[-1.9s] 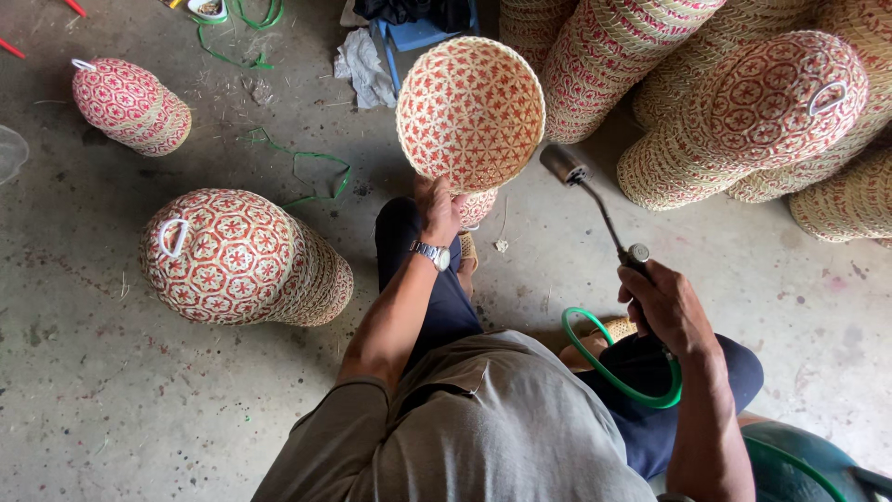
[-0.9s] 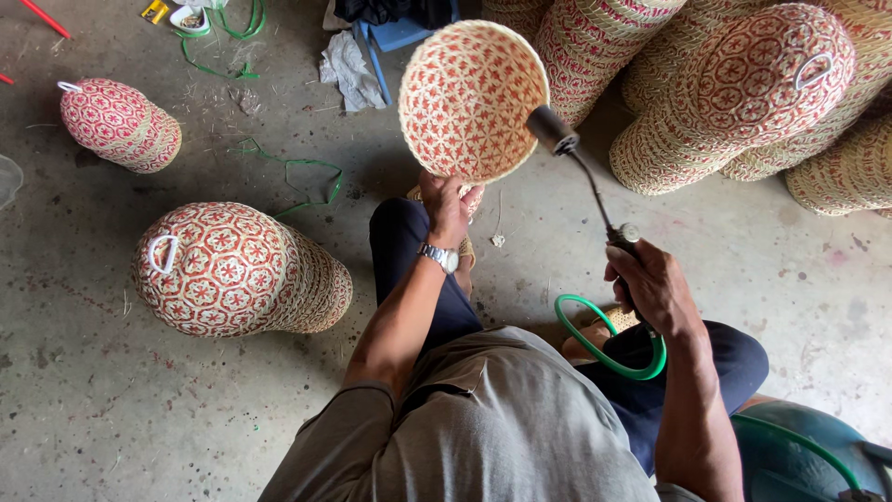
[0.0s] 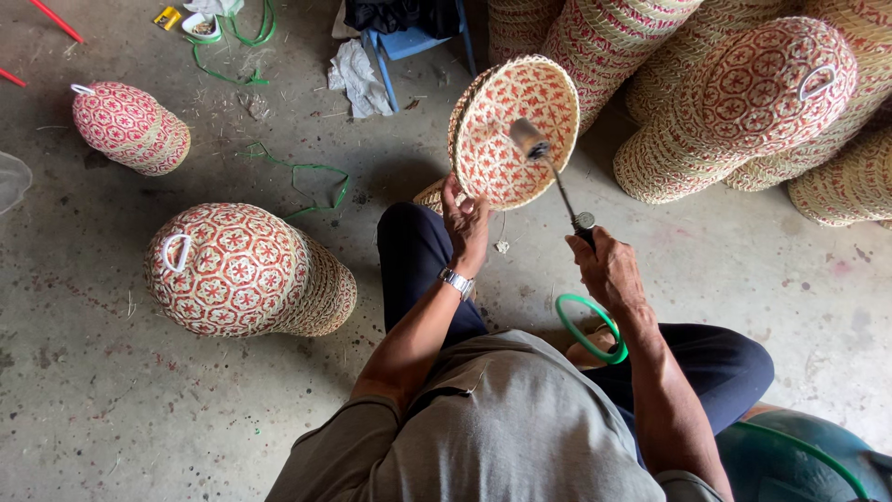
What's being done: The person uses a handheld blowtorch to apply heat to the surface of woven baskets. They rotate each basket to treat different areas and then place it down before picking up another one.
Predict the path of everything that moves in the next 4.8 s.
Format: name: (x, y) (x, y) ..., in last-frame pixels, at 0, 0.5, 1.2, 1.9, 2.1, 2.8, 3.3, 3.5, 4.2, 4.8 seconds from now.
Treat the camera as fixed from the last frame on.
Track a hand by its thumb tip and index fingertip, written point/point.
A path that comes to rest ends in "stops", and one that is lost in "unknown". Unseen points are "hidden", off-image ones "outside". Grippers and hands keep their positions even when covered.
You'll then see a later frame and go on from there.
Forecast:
blowtorch with green hose: (563, 190) (591, 188) (562, 222) (606, 200) (558, 209) (612, 217) (587, 202) (583, 187) (572, 169) (561, 179)
red-patterned woven basket with white loop: (514, 132) (524, 137) (536, 143) (532, 155) (537, 176) (477, 133) (464, 103) (460, 108) (396, 135) (389, 115)
left hand: (485, 200)/(456, 174) (478, 191)/(458, 161) (483, 190)/(471, 164) (479, 191)/(477, 179) (470, 186)/(471, 173) (467, 90)/(488, 66) (455, 111)/(452, 82) (432, 115)/(436, 93) (311, 114)/(321, 123) (306, 134)/(327, 116)
right hand: (572, 234)/(583, 251) (597, 245)/(616, 253) (582, 263)/(589, 279) (606, 253)/(612, 267) (585, 263)/(591, 279) (641, 277)/(632, 293) (608, 255)/(609, 281) (602, 240)/(605, 268) (609, 215)/(607, 239) (599, 227)/(599, 253)

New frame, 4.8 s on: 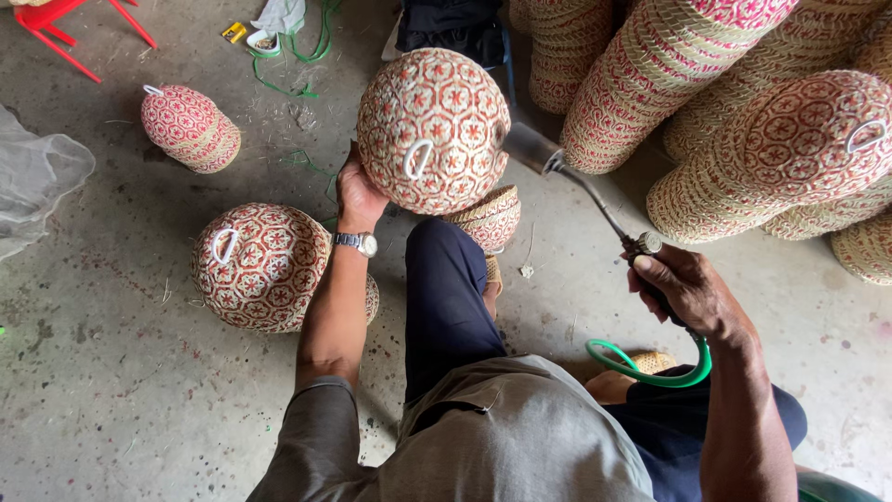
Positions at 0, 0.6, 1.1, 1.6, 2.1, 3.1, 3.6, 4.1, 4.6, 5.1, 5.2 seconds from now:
blowtorch with green hose: (601, 204) (583, 214) (617, 212) (589, 215) (592, 183) (601, 204) (610, 200) (573, 204) (574, 206) (600, 232) (606, 229)
red-patterned woven basket with white loop: (433, 131) (449, 117) (459, 109) (444, 105) (464, 117) (432, 124) (237, 211) (240, 263) stops
left hand: (354, 144)/(375, 129) (388, 151)/(404, 133) (379, 135)/(392, 117) (375, 122)/(390, 116) (421, 139)/(429, 144) (378, 163)/(389, 146) (203, 278)/(176, 253) (165, 299)/(134, 305) (207, 293)/(131, 299) (503, 227)/(498, 206) (493, 230)/(485, 207)
right hand: (637, 254)/(634, 281) (616, 268)/(613, 295) (645, 261)/(638, 285) (629, 264)/(627, 291) (624, 231)/(625, 262) (621, 250)/(622, 275) (628, 263)/(624, 272) (591, 264)/(590, 276) (589, 263)/(588, 281) (601, 289)/(603, 292) (607, 289)/(605, 284)

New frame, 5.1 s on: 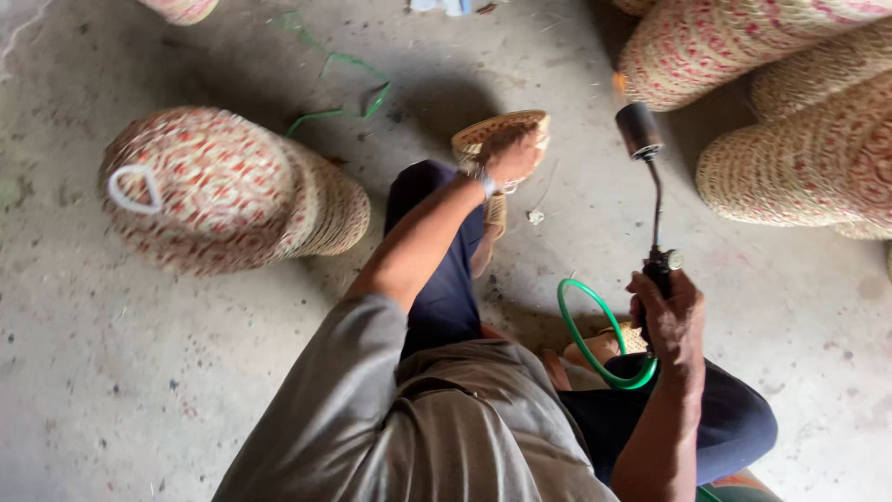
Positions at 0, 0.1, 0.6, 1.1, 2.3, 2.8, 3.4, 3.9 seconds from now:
blowtorch with green hose: (658, 201) (665, 198) (655, 193) (664, 190) (734, 247) (716, 248) (713, 241) (708, 237)
red-patterned woven basket with white loop: (499, 135) (498, 130) (505, 160) (544, 160) (567, 106) (550, 72) (528, 48) (526, 22)
red-patterned woven basket: (510, 156) (511, 147) (508, 163) (566, 167) (580, 334) stops
left hand: (535, 159)/(534, 130) (521, 155)/(517, 124) (512, 190)/(506, 190) (561, 170)/(559, 178) (513, 104)/(530, 104) (459, 19)/(471, 21) (422, 12)/outside (422, 17)/outside
right hand: (638, 272)/(638, 273) (645, 273)/(643, 263) (618, 259)/(624, 253) (623, 251)/(629, 254) (697, 313)/(678, 326) (712, 334)/(695, 357) (713, 331)/(695, 354) (699, 321)/(682, 343)

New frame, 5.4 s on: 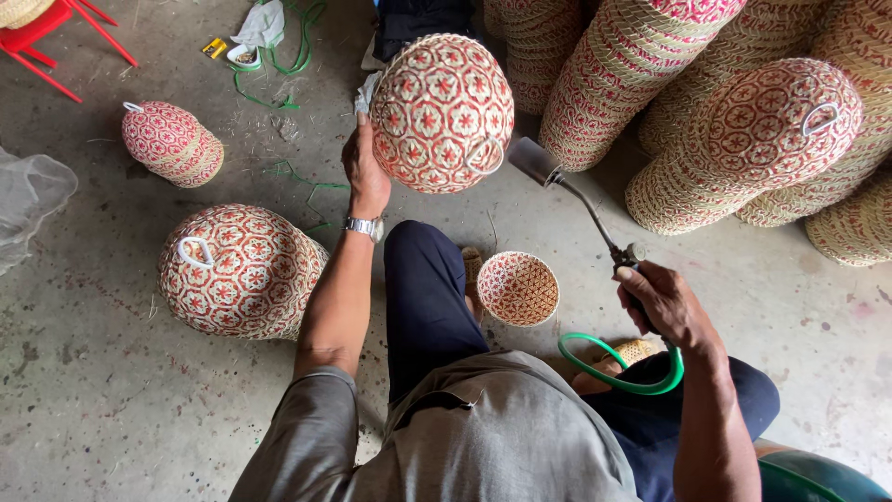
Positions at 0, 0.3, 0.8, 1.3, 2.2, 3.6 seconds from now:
blowtorch with green hose: (591, 213) (607, 184) (589, 173) (596, 181) (532, 143) (576, 142)
red-patterned woven basket with white loop: (442, 114) (455, 129) (458, 150) (437, 94) (490, 135) (529, 248)
left hand: (357, 121)/(375, 111) (399, 137)/(405, 141) (442, 165)/(440, 158) (445, 182)/(451, 167) (480, 223)/(481, 210) (476, 210)/(463, 216)
right hand: (622, 269)/(623, 295) (635, 246)/(641, 278) (627, 231)/(638, 262) (624, 236)/(637, 261) (570, 195)/(586, 213) (588, 213)/(608, 207)

